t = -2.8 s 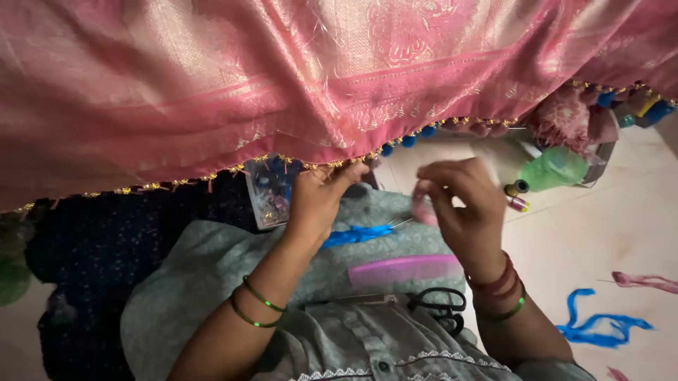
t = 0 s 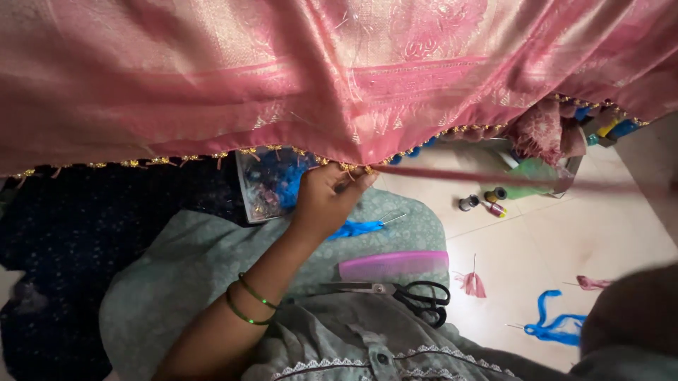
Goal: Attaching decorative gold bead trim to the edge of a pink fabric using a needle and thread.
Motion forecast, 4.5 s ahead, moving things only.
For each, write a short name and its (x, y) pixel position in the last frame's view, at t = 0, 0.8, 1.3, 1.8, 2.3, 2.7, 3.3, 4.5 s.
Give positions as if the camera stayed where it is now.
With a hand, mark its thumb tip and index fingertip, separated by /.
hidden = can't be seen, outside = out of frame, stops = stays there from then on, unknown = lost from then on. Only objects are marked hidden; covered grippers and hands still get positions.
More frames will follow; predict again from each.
pink fabric with gold bead trim: (334, 76) (346, 98) (356, 89) (353, 100) (357, 97) (347, 102) (345, 105) (342, 106)
pink thread tassel: (466, 178) (356, 214) (392, 211) (393, 207) (377, 184) (369, 188) (363, 193) (373, 196)
left hand: (371, 177)/(368, 180) (343, 192)/(348, 191) (364, 187)/(360, 183) (357, 188)/(372, 173) (358, 191)/(368, 183) (361, 196)/(362, 189) (362, 205)/(363, 199) (358, 193)/(360, 182)
right hand: (666, 225)/(637, 219) (389, 195)/(394, 180) (384, 189)/(373, 168) (389, 182)/(384, 171) (384, 188)/(386, 183) (376, 197)/(381, 188) (368, 192)/(372, 186) (377, 211)/(382, 203)

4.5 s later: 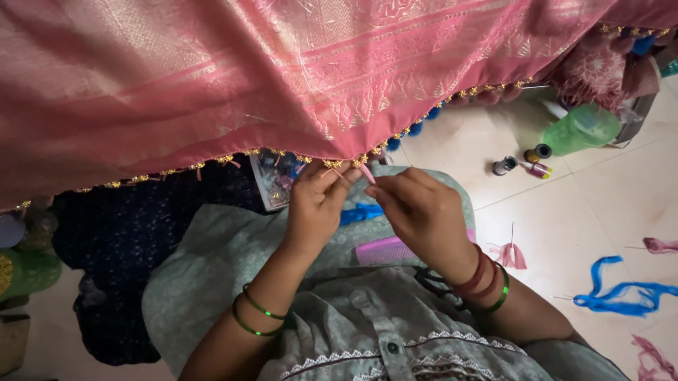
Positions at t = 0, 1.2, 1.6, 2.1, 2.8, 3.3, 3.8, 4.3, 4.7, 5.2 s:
pink fabric with gold bead trim: (328, 79) (331, 79) (324, 77) (331, 74) (332, 108) (335, 87) (336, 74) (343, 69) (345, 67) (358, 68)
pink thread tassel: (368, 177) (356, 182) (351, 186) (355, 174) (361, 176) (351, 175) (361, 186) (364, 167) (361, 165) (372, 182)
pink plastic comb: (408, 248) (408, 248) (408, 248) (408, 248) (408, 248) (405, 236) (450, 205) (440, 171) (444, 168) (507, 183)
left hand: (356, 173)/(358, 161) (350, 168)/(359, 164) (347, 169)/(361, 173) (342, 171)/(336, 155) (354, 152)/(367, 154) (358, 138)/(372, 152) (361, 150)/(374, 156) (362, 152)/(373, 161) (363, 149)/(373, 152) (368, 164)/(381, 174)
right hand: (372, 192)/(377, 184) (358, 202)/(356, 190) (363, 199)/(369, 181) (362, 165)/(353, 177) (396, 197)/(397, 189) (422, 236)/(405, 226) (428, 193)/(404, 201) (421, 171)/(398, 173) (432, 170)/(401, 165) (477, 172)/(486, 166)

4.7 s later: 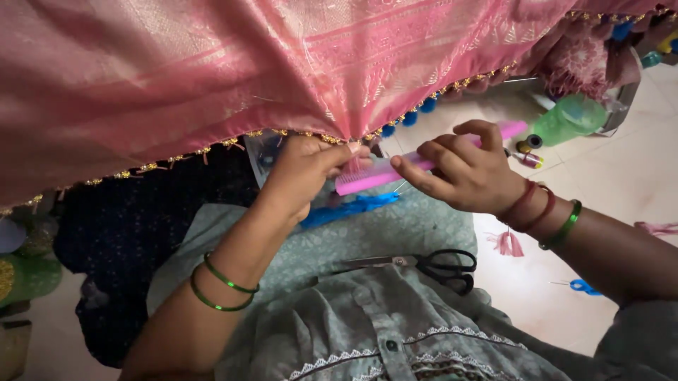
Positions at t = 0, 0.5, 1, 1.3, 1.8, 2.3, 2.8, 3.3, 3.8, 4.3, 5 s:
pink thread tassel: (354, 164) (363, 180) (365, 181) (354, 185) (351, 177) (350, 171) (364, 180) (372, 179) (369, 183) (372, 186) (361, 194)
pink plastic comb: (429, 159) (491, 171) (476, 185) (445, 149) (422, 177) (366, 261) stops
left hand: (355, 148)/(365, 152) (359, 162)/(372, 171) (356, 157)/(374, 161) (351, 150)/(368, 160) (346, 149)/(360, 157) (353, 179)/(358, 178) (350, 170)/(353, 166) (363, 149)/(372, 144) (357, 148)/(373, 155) (351, 164)/(362, 150) (349, 165)/(358, 168)
right hand: (423, 166)/(391, 162) (466, 165)/(475, 159) (461, 182)/(473, 177) (448, 159)/(444, 140) (394, 204)/(377, 202) (384, 220)/(380, 206) (375, 171)/(363, 186) (381, 195)/(364, 202) (379, 205)/(365, 219) (394, 195)/(373, 212) (372, 229)/(369, 240)

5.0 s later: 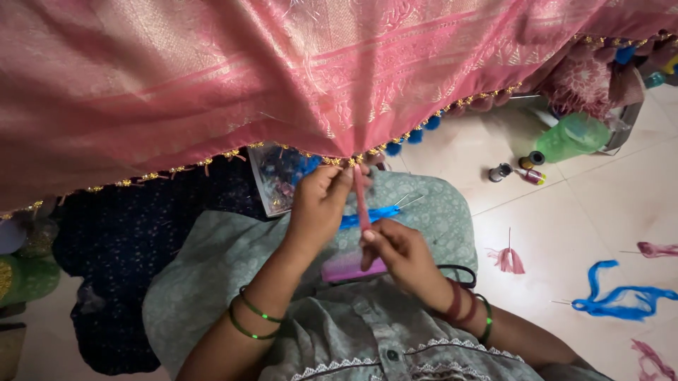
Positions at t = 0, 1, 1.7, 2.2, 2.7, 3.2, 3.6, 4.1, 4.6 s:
pink fabric with gold bead trim: (334, 77) (338, 80) (332, 76) (332, 73) (321, 60) (333, 54) (328, 50) (314, 71) (316, 79)
pink thread tassel: (361, 199) (354, 182) (364, 173) (357, 174) (364, 191) (372, 169) (369, 168) (365, 168) (363, 174)
left hand: (350, 170)/(359, 173) (350, 173)/(362, 180) (356, 166)/(365, 165) (358, 182)/(347, 169) (360, 164)/(377, 164) (366, 166)/(373, 155) (366, 168)/(370, 162) (353, 159)/(368, 159) (350, 162)/(366, 162)
right hand: (371, 234)/(367, 245) (374, 176)/(369, 167) (362, 182)/(355, 177) (361, 164)/(351, 171) (373, 186)/(366, 190) (367, 130)/(373, 119) (351, 144)/(352, 139) (410, 215)/(411, 215) (533, 181)/(524, 183)

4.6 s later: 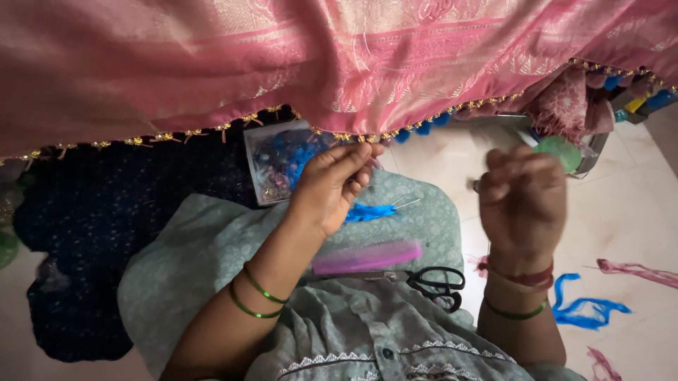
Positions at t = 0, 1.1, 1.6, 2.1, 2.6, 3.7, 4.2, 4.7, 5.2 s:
pink fabric with gold bead trim: (339, 64) (330, 64) (328, 68) (310, 52) (307, 39) (314, 48) (313, 44) (327, 50) (332, 48)
pink thread tassel: (373, 162) (371, 160) (363, 170) (355, 185) (359, 159) (350, 167) (356, 165) stops
left hand: (362, 149)/(376, 151) (361, 143)/(374, 146) (372, 155)/(375, 158) (379, 156)/(381, 162) (361, 144)/(365, 138) (353, 151)/(350, 144) (356, 154)/(352, 143) (358, 156)/(360, 151) (357, 154)/(354, 147)
right hand: (536, 177)/(528, 179) (442, 236)/(435, 204) (435, 206)/(425, 177) (397, 145)/(390, 137) (355, 135)/(337, 131) (395, 171)/(377, 163) (359, 130)/(349, 128) (380, 151)/(379, 141) (395, 162)/(364, 152)

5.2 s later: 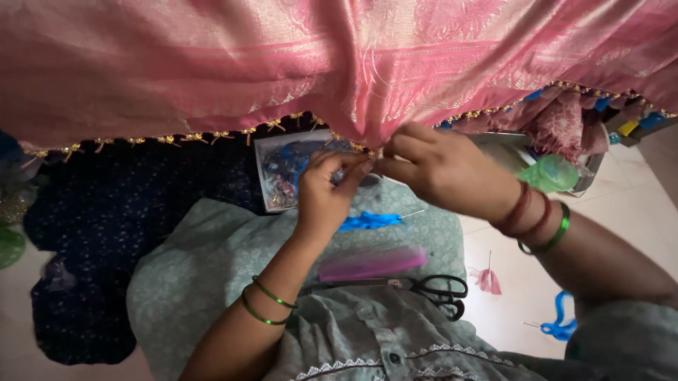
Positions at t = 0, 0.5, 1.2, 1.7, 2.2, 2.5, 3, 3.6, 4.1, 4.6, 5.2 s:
pink fabric with gold bead trim: (344, 67) (329, 55) (350, 68) (347, 68) (350, 67) (351, 68) (334, 70) (345, 68) (352, 70) (356, 68) (343, 61)
left hand: (365, 166)/(362, 159) (359, 161)/(359, 155) (365, 160)/(358, 159) (356, 159)/(348, 155) (374, 169)/(370, 164) (371, 174)/(373, 166) (361, 163)/(360, 165) (372, 174)/(370, 173) (377, 185)/(376, 176) (353, 171)/(366, 156) (349, 150)/(343, 155)
right hand: (403, 173)/(374, 163) (370, 149)/(354, 138) (382, 155)/(378, 157) (375, 156)/(375, 160) (379, 155)/(388, 156) (399, 175)/(385, 168) (379, 169)/(370, 155) (383, 169)/(383, 154) (380, 171)/(383, 171) (388, 167)/(388, 161) (397, 167)/(378, 161)

